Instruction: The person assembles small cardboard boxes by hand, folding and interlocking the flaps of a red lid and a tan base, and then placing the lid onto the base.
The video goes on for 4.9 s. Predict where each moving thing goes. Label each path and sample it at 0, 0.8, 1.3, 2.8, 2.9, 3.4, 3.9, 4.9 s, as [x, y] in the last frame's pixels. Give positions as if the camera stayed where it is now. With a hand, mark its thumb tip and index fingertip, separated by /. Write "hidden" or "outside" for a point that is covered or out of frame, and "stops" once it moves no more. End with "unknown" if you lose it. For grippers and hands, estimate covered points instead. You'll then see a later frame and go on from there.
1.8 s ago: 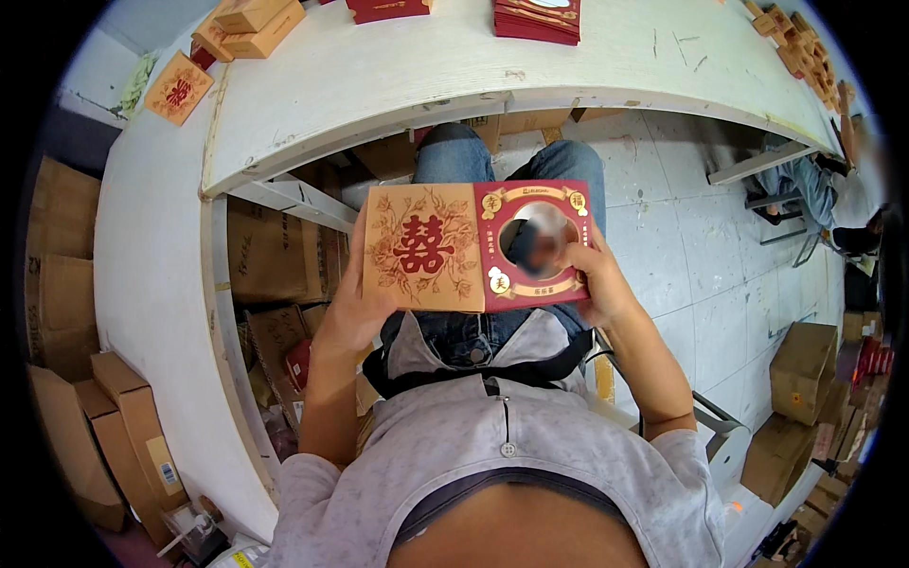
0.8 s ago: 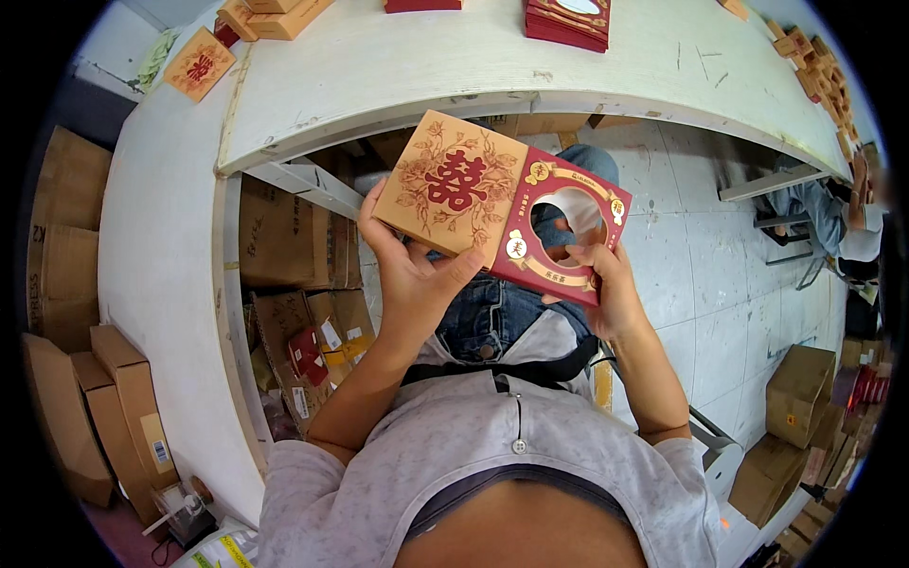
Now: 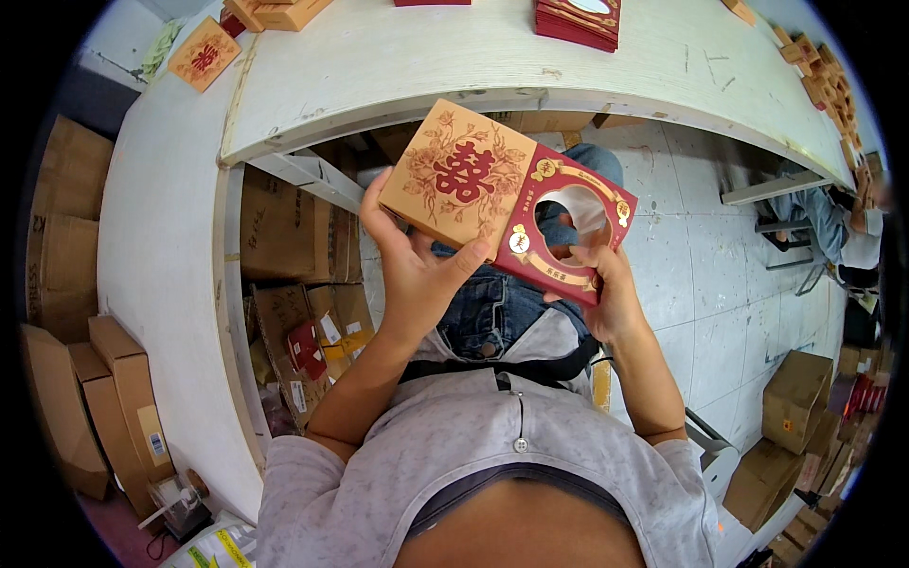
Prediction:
tan box base with red character: [459, 176] [453, 169] [465, 169] [488, 195] [490, 195] [481, 169] [465, 196] [538, 257]
red windowed sleeve lid: [570, 223] [565, 216] [560, 211] [542, 277] [542, 278] [560, 236] [582, 225] [547, 249]
left hand: [487, 241]/[393, 170] [480, 229]/[384, 161] [501, 234]/[400, 158] [495, 247]/[432, 167] [502, 249]/[438, 169] [476, 224]/[404, 164] [417, 201]/[414, 182] [468, 197]/[485, 151]
right hand: [579, 248]/[567, 215] [586, 228]/[617, 186] [518, 270]/[546, 176] [520, 285]/[536, 196] [519, 283]/[541, 195] [547, 271]/[575, 202] [616, 227]/[633, 166] [592, 264]/[626, 185]

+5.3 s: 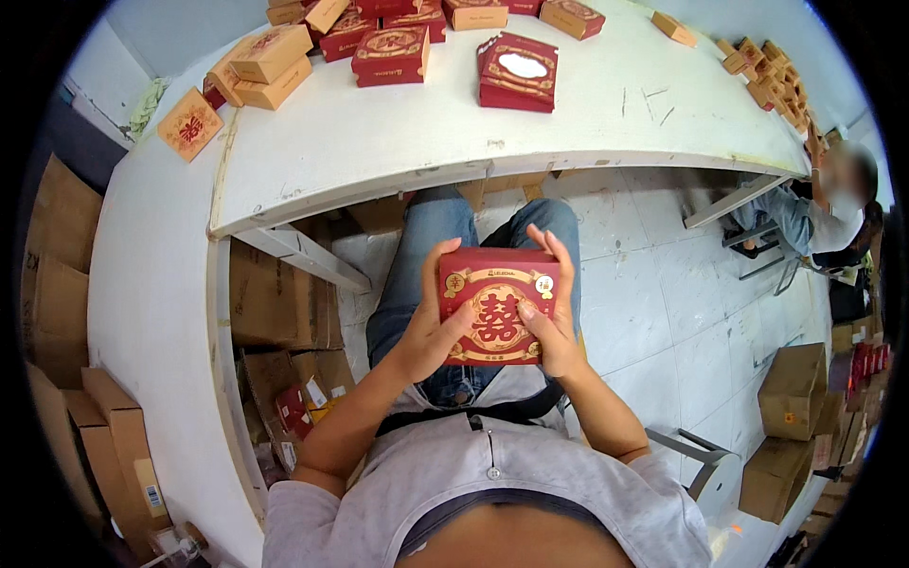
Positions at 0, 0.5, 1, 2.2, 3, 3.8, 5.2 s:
tan box base with red character: [497, 315] [544, 92] outside stops
red windowed sleeve lid: [497, 305] [544, 95] outside stops
tan box base with red character: [271, 51] [271, 51] [271, 51] [283, 54] [432, 104] stops
red windowed sleeve lid: [518, 67] [518, 67] [522, 63] [591, 97] [620, 166] [553, 207] [531, 273]
left hand: [471, 304]/[452, 238] [405, 226]/[398, 196] [285, 101]/[261, 82] [291, 68]/[284, 34] [445, 120]/[441, 51] [568, 263]/[536, 192] [485, 238]/[486, 224]
right hand: [519, 304]/[546, 233] [601, 95]/[581, 89] [535, 91]/[553, 63] [554, 166]/[560, 144] [571, 242]/[589, 217] [535, 287]/[563, 243] [565, 265]/[551, 266]

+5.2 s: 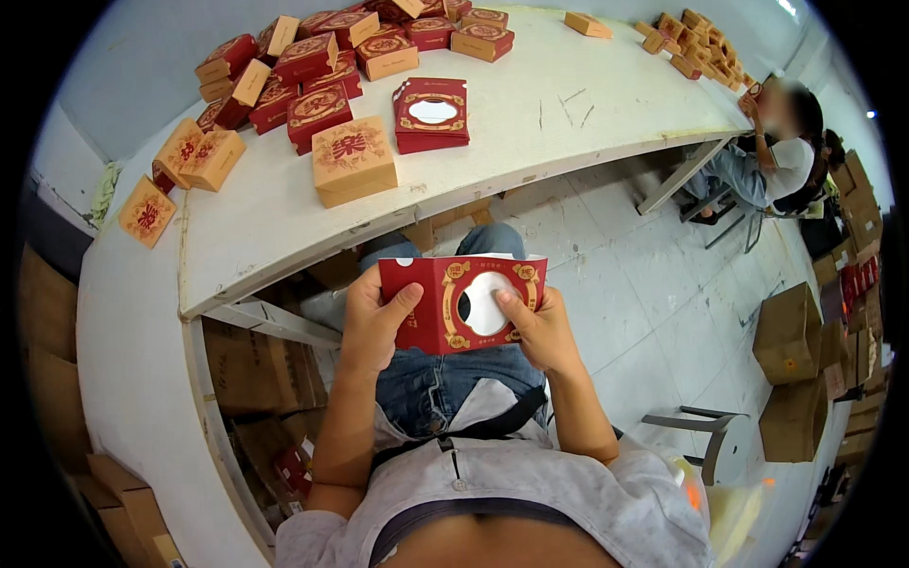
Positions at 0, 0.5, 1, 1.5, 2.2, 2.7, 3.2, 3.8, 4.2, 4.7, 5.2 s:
tan box base with red character: [354, 159] [354, 159] [354, 159] [354, 159] [354, 159] [354, 159] [365, 189] [393, 298] [387, 305] [396, 311] [384, 319]
red windowed sleeve lid: [463, 304] [485, 270] [458, 303] [466, 318] [468, 318] [495, 288] [515, 275] [509, 298] [501, 306] [510, 306] [476, 303]
left hand: [417, 280]/[417, 267] [478, 320]/[409, 240] [432, 309]/[428, 256] [442, 313]/[441, 266] [441, 303]/[445, 267] [326, 149]/[298, 97] [356, 245]/[353, 163] [376, 337]/[396, 273] [376, 344]/[393, 286] [386, 352]/[402, 288] [410, 366]/[392, 278]
right hand: [500, 287]/[489, 291] [521, 273]/[508, 263] [500, 299]/[529, 234] [481, 317]/[492, 256] [481, 312]/[493, 257] [508, 290]/[513, 262] [532, 284]/[530, 265] [529, 315]/[515, 265] [519, 318]/[515, 251] [533, 318]/[509, 279] [497, 309]/[481, 266]

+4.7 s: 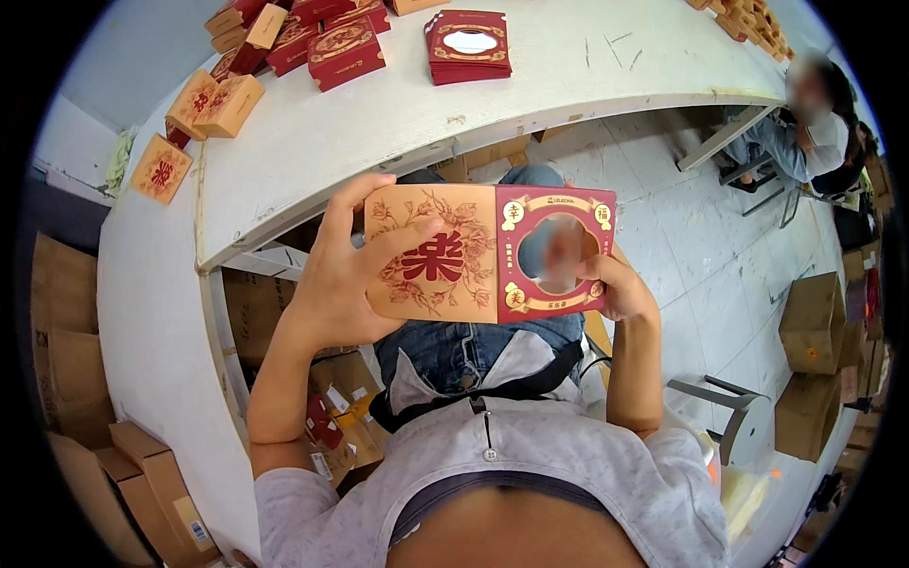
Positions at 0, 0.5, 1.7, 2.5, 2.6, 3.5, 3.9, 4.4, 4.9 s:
tan box base with red character: [430, 254] [417, 262] [447, 311] [430, 308] [430, 308] [426, 316] [426, 297] [457, 287] [487, 277]
red windowed sleeve lid: [555, 253] [518, 247] [507, 271] [467, 257] [467, 256] [491, 261] [526, 267] [502, 278] [506, 271]
left hand: [418, 300]/[439, 227] [444, 315]/[426, 217] [472, 347]/[462, 243] [467, 333]/[412, 238] [467, 331]/[410, 239] [411, 324]/[404, 277] [401, 294]/[389, 242] [400, 262]/[416, 219] [409, 239]/[448, 209]
right hand: [580, 267]/[554, 223] [541, 255]/[523, 208] [519, 266]/[505, 227] [493, 271]/[495, 219] [499, 282]/[491, 245] [524, 281]/[518, 278] [561, 239]/[552, 175] [535, 259]/[532, 189] [535, 248]/[537, 183]

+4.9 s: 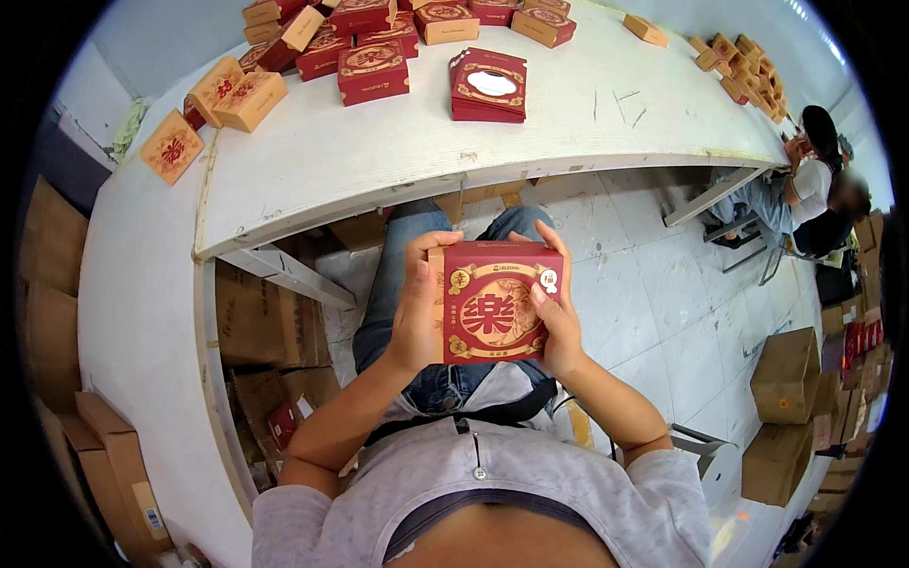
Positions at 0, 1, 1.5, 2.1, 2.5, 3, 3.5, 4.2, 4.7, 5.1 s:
tan box base with red character: [487, 305] [503, 285] [524, 326] [531, 341] [509, 309] [480, 277] [485, 271] [489, 282] [456, 251] [459, 251]
red windowed sleeve lid: [503, 302] [522, 277] [541, 332] [549, 347] [528, 303] [497, 270] [514, 260] [506, 275] [468, 250] [473, 245]
left hand: [420, 261]/[456, 239] [475, 290]/[448, 218] [468, 343]/[459, 337] [471, 356]/[460, 349] [461, 304]/[449, 248] [440, 281]/[423, 237] [447, 276]/[433, 236] [420, 264]/[422, 201] [395, 231]/[437, 222] [414, 233]/[460, 232]
right hand: [532, 284]/[538, 226] [542, 292]/[560, 223] [588, 436]/[601, 396] [583, 418]/[611, 458] [558, 304]/[575, 209] [552, 286]/[565, 263] [571, 267]/[566, 276] [561, 254]/[554, 201] [511, 317]/[526, 298] [525, 270]/[537, 264]

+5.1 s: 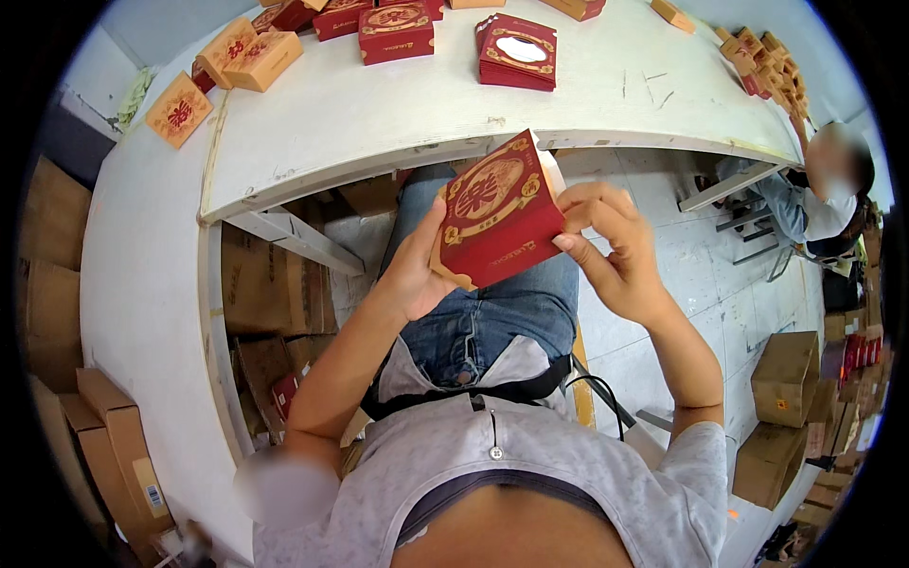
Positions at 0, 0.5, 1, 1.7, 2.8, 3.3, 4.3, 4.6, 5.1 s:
tan box base with red character: [486, 217] [485, 215] [503, 230] [494, 238] [500, 251] [507, 236] [569, 210] [526, 232] [588, 24]
red windowed sleeve lid: [501, 212] [508, 201] [522, 219] [513, 226] [524, 242] [527, 230] [568, 221] [525, 242] [587, 28]
left hand: [438, 197]/[484, 198] [439, 228]/[452, 180] [484, 269]/[479, 194] [447, 239]/[474, 214] [466, 266]/[491, 226] [475, 265]/[483, 202] [484, 283]/[527, 173] [512, 306]/[484, 190] [417, 290]/[395, 189]
right hand: [557, 241]/[570, 235] [564, 171]/[567, 182] [584, 177]/[580, 191] [581, 230]/[589, 225] [596, 253]/[607, 252] [590, 189]/[550, 159] [660, 230]/[604, 157] [602, 258]/[566, 185] [624, 50]/[633, 50]

